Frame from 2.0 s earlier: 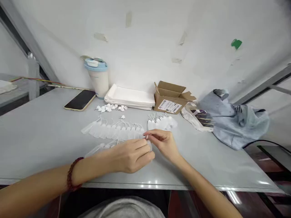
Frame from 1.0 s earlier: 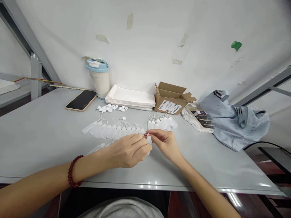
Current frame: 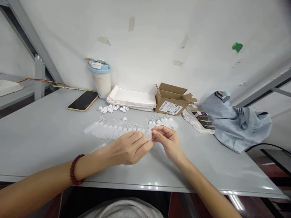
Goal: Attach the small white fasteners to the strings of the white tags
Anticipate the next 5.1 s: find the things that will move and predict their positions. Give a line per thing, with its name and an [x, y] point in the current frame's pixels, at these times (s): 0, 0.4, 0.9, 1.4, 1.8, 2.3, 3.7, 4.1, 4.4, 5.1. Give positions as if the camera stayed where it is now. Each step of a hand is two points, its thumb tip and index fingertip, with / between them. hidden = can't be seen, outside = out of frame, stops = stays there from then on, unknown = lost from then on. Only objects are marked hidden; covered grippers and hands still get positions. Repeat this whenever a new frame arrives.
small translucent bottle-shaped tag with string: [149, 135] [150, 139] [150, 139] [148, 135] [148, 136] [148, 135] [147, 141] [149, 138] [150, 141] [153, 144]
small white fastener cap: hidden hidden hidden hidden hidden hidden [140, 140] [144, 138] [145, 141] [146, 143]
left hand: [147, 144]/[149, 145] [148, 148]/[150, 148] [148, 148]/[151, 148] [146, 144]/[149, 145] [145, 136]/[146, 132] [136, 124]/[142, 131] [149, 150]/[136, 137] [145, 137]/[138, 147] [142, 142]/[140, 147] [147, 138]/[137, 152]
right hand: [153, 131]/[151, 131] [153, 131]/[149, 134] [153, 132]/[148, 134] [150, 139]/[145, 130] [149, 139]/[144, 127] [149, 140]/[148, 134] [149, 138]/[148, 135] [151, 141]/[150, 136] [152, 135]/[149, 134] [149, 146]/[149, 139]

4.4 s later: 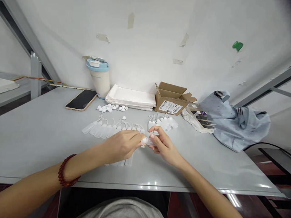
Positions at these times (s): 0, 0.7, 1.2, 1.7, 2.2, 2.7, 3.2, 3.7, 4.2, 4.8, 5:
small translucent bottle-shaped tag with string: [150, 141] [152, 144] [154, 139] [154, 142] [153, 142] [159, 116] [155, 116] [151, 116] stops
left hand: [141, 142]/[140, 147] [146, 138]/[136, 152] [146, 139]/[141, 147] [145, 139]/[137, 153] [146, 148]/[140, 150] [124, 115]/[125, 115] [125, 117]/[126, 120] [120, 116]/[122, 115] [116, 120]/[117, 120] stops
right hand: [151, 134]/[149, 134] [149, 146]/[149, 139] [150, 138]/[151, 138] [149, 146]/[148, 140] [151, 135]/[151, 142] [164, 122]/[161, 115] [161, 123]/[160, 120] [133, 159]/[130, 158] [132, 160]/[130, 160] [131, 158]/[143, 162] [132, 161]/[144, 165]

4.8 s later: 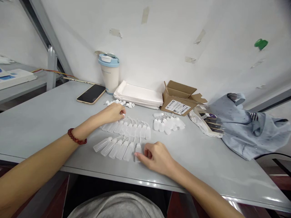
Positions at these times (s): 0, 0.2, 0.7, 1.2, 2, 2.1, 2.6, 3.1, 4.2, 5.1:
small translucent bottle-shaped tag with string: [138, 153] [140, 154] [151, 135] [154, 135] [152, 133] [154, 132] [154, 132] [155, 133] [156, 134] [156, 136]
small white fastener cap: hidden hidden [143, 126] [151, 127] [149, 128] [150, 127] [150, 128] [150, 131] [152, 133] [151, 134]
left hand: [123, 115]/[124, 117] [124, 115]/[124, 117] [143, 127]/[143, 127] [150, 128]/[147, 129] [149, 132]/[149, 127] [150, 130]/[150, 128] [150, 129]/[149, 130] [152, 133]/[150, 133] [150, 135]/[145, 142] [152, 132]/[142, 144]
right hand: [136, 154]/[147, 160] [137, 157]/[149, 162] [150, 141]/[154, 145] [152, 138]/[153, 137] [154, 133]/[150, 133] [154, 133]/[151, 132] [155, 134]/[151, 132] [157, 129]/[153, 139] [160, 130]/[155, 138] [155, 140]/[151, 134]

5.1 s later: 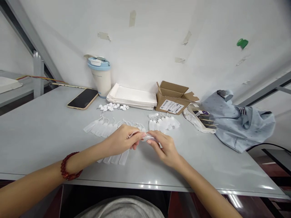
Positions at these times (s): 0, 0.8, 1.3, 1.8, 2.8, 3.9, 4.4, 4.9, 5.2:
small translucent bottle-shaped tag with string: [149, 137] [170, 118] [167, 118] hidden hidden hidden hidden hidden hidden
small translucent bottle-shaped tag with string: [123, 158] [123, 158] [123, 158] [123, 158] [134, 152] [141, 137] [143, 140] [145, 139] [147, 139]
small white fastener cap: hidden hidden hidden [112, 108] [115, 110] [137, 131] [139, 136] [141, 138] [143, 136]
left hand: [146, 134]/[137, 146] [111, 107]/[113, 107] [107, 111]/[106, 111] [113, 111]/[111, 112] [116, 111]/[114, 113] [138, 134]/[139, 133] [141, 138]/[140, 138] [142, 141]/[141, 139] [145, 139]/[144, 138]
right hand: [149, 141]/[145, 135] [170, 118]/[168, 115] [163, 122]/[162, 121] [119, 174]/[127, 150] [133, 154]/[141, 155] [144, 143]/[140, 142] [146, 135]/[144, 146] [144, 135]/[146, 142] [145, 132]/[150, 142]

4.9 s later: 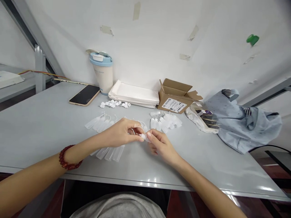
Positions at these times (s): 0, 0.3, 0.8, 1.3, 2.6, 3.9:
small translucent bottle-shaped tag with string: [148, 137] [150, 137] [151, 139] [151, 140] [153, 132] [153, 133]
left hand: [144, 139]/[143, 137] [147, 137]/[146, 136] [147, 138]/[145, 140] [148, 138]/[142, 145] [148, 129]/[141, 142] [145, 135]/[137, 144]
right hand: [147, 133]/[148, 140] [148, 130]/[152, 140] [148, 130]/[152, 140] [148, 130]/[150, 138] [152, 135]/[147, 130] [153, 133]/[148, 131]

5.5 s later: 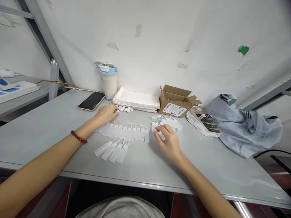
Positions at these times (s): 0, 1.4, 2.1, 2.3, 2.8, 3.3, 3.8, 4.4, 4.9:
small translucent bottle-shaped tag with string: [122, 154] [135, 144] [134, 154] [136, 150] [139, 145] [140, 135] [142, 134] [143, 129] [143, 131]
small white fastener cap: hidden [130, 109] [130, 114] [130, 114] [131, 127] [133, 131] [136, 130] [139, 128] [139, 130]
left hand: [119, 113]/[119, 114] [130, 109]/[128, 110] [131, 115]/[129, 115] [132, 115]/[129, 116] [132, 129]/[130, 130] [134, 132]/[133, 133] [137, 131]/[137, 134] [141, 127]/[140, 129] [140, 130]/[136, 137]
right hand: [157, 131]/[154, 131] [135, 144]/[145, 152] [134, 156]/[142, 164] [135, 150]/[144, 159] [138, 145]/[145, 155] [138, 136]/[141, 145] [141, 136]/[137, 138] [146, 128]/[141, 137] [143, 133]/[141, 139]

